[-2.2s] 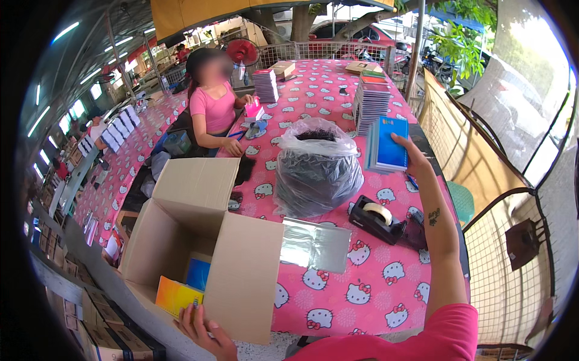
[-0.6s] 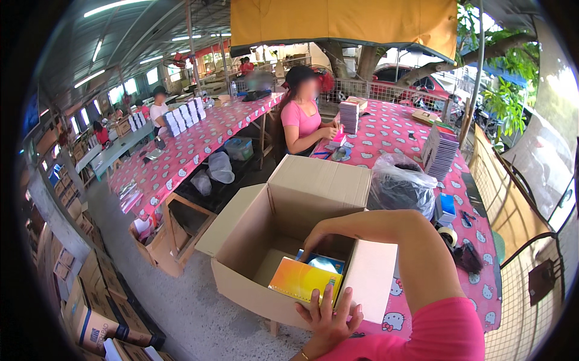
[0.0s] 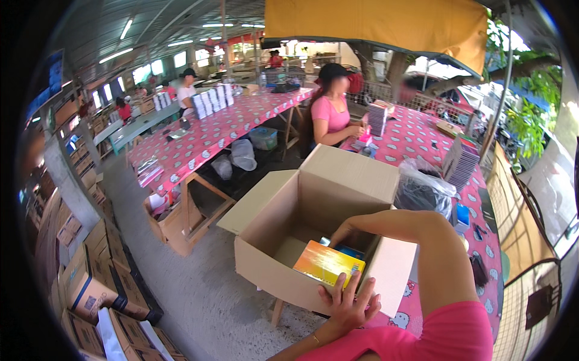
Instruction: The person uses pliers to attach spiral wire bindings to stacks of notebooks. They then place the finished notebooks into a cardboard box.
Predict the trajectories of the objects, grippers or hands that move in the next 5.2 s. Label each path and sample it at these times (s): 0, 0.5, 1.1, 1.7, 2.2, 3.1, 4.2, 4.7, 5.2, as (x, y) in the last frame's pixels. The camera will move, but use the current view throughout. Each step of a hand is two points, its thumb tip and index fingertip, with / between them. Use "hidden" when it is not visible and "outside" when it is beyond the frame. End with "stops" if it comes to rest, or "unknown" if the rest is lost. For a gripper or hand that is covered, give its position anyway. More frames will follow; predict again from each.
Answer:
stack of blue notebooks: (344, 252) (346, 247) (345, 247) hidden hidden (347, 247) (489, 189) (466, 210) (469, 209)
left hand: (377, 297)/(373, 282) (379, 297)/(375, 281) (380, 297)/(376, 279) (382, 297)/(375, 279) (383, 297)/(376, 279) (381, 297)/(376, 280) (357, 299)/(350, 285) (346, 301)/(336, 288) (364, 303)/(351, 284)
right hand: (325, 252)/(327, 258) (329, 252)/(331, 256) (320, 229)/(326, 252) unknown

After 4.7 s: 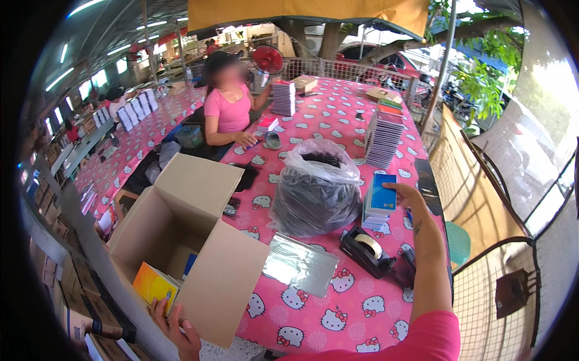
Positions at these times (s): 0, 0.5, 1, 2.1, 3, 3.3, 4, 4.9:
stack of blue notebooks: (190, 265) (190, 265) (190, 265) hidden (166, 210) (279, 239) outside (444, 351)
left hand: (185, 319)/(177, 305) (197, 323)/(181, 303) (209, 318)/(193, 297) (220, 319)/(208, 302) (214, 322)/(189, 304) (196, 346)/(169, 326) outside/(380, 348) (454, 351)/(449, 334)
right hand: (387, 184)/(388, 187) (359, 142)/(357, 134) (206, 251)/(212, 236) (215, 262)/(226, 253) (187, 197)/(184, 190) (317, 249)/(284, 220) outside/(384, 357) (463, 356)/(455, 348)

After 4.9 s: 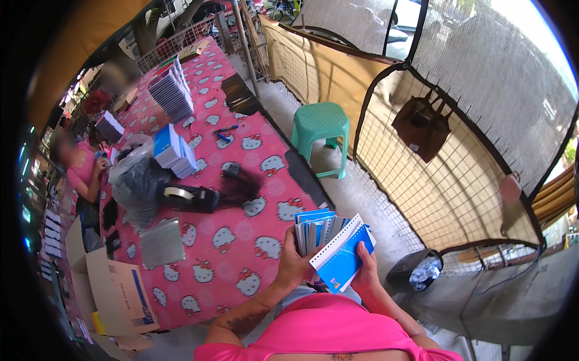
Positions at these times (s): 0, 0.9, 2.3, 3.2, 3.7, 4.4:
stack of blue notebooks: (333, 245) (344, 149) (246, 132) (245, 129) (243, 138) (246, 135)
left hand: (327, 247)/(308, 227) (334, 149)/(318, 152) (234, 137)/(230, 149) (231, 143)/(221, 155) (244, 129)/(226, 142) (265, 137)/(233, 143)
right hand: (363, 242)/(352, 234) (362, 133)/(349, 140) (248, 118)/(244, 126) (246, 109)/(241, 115) (265, 136)/(251, 136) (262, 131)/(229, 129)

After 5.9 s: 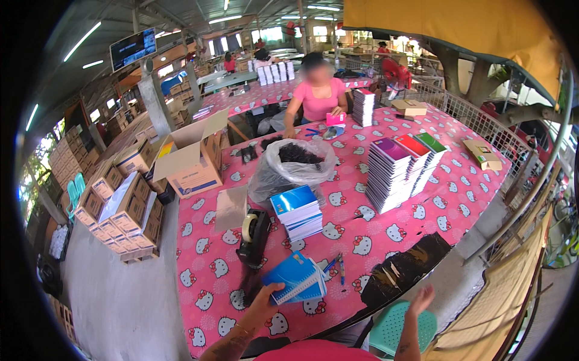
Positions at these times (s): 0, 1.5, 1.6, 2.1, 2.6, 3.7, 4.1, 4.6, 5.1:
stack of blue notebooks: (297, 279) (331, 253) (334, 252) (330, 249) (322, 247) stops
blue-handled pliers: (336, 266) (336, 266) (336, 266) (336, 266) (336, 266) (336, 266) (336, 266) (336, 266) (368, 277)
left hand: (281, 292)/(282, 284) (322, 255)/(319, 252) (328, 256)/(325, 253) (323, 253)/(321, 248) (311, 251)/(310, 248) (350, 316)/(337, 298) (345, 315)/(335, 298) (330, 265)/(323, 254) (325, 268)/(322, 256)
right hand: (416, 291)/(425, 289) (392, 328)/(397, 326) (390, 306)/(397, 299) (363, 266)/(361, 261) (450, 224)/(438, 207) (382, 329)/(382, 330) (384, 314)/(383, 312) (362, 291)/(361, 289) (348, 297)/(338, 284)

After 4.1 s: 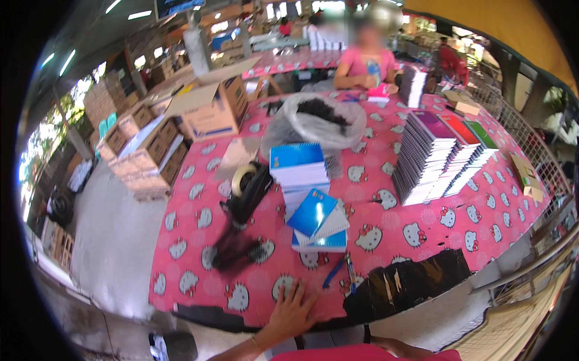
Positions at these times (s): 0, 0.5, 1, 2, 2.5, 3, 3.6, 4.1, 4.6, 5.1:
single blue notebook: (312, 213) (310, 211) (318, 221) (290, 273) (314, 265) (312, 272) (312, 277) (314, 277) (313, 279) (314, 283)
blue-handled pliers: (340, 271) (340, 271) (340, 272) (333, 271) (370, 238) stops
black spiral wire coil: hidden hidden hidden hidden hidden (259, 264) (270, 281) (274, 279) (276, 278) (284, 273)
left hand: (321, 315)/(317, 292) (320, 250)/(315, 233) (315, 252)/(315, 236) (271, 282)/(270, 273) (270, 267)/(264, 252) (263, 272)/(261, 256) (266, 285)/(265, 275) (276, 288)/(274, 281) (279, 283)/(274, 280) (301, 289)/(285, 267)
right hand: (372, 323)/(372, 320) (351, 295)/(350, 291) (332, 295)/(326, 276) (336, 276)/(333, 262) (320, 268)/(324, 252) (318, 274)/(321, 260) (321, 280)/(314, 271) stops

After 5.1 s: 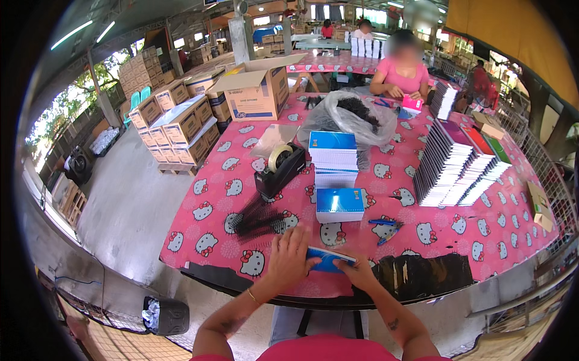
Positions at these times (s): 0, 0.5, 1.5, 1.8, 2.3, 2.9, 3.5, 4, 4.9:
single blue notebook: (329, 261) (328, 262) (331, 264) (333, 265) (330, 264) (326, 266) (325, 263) (331, 260) (339, 271)
black spiral wire coil: (305, 245) (319, 246) (322, 253) (320, 254) (317, 254) (314, 255) (316, 247) (328, 252) (339, 262)
left hand: (317, 263)/(307, 239) (324, 267)/(309, 237) (340, 277)/(333, 254) (334, 270)/(331, 259) (326, 277)/(322, 260) (327, 275)/(321, 250) (334, 283)/(323, 252) (346, 285)/(338, 251) (342, 272)/(344, 264)
right hand: (337, 263)/(333, 254) (333, 262)/(330, 252) (336, 266)/(332, 257) (333, 270)/(329, 260) (333, 268)/(328, 258) (332, 268)/(329, 258) (332, 266)/(329, 259) (337, 265)/(333, 254) (365, 261)/(364, 248)

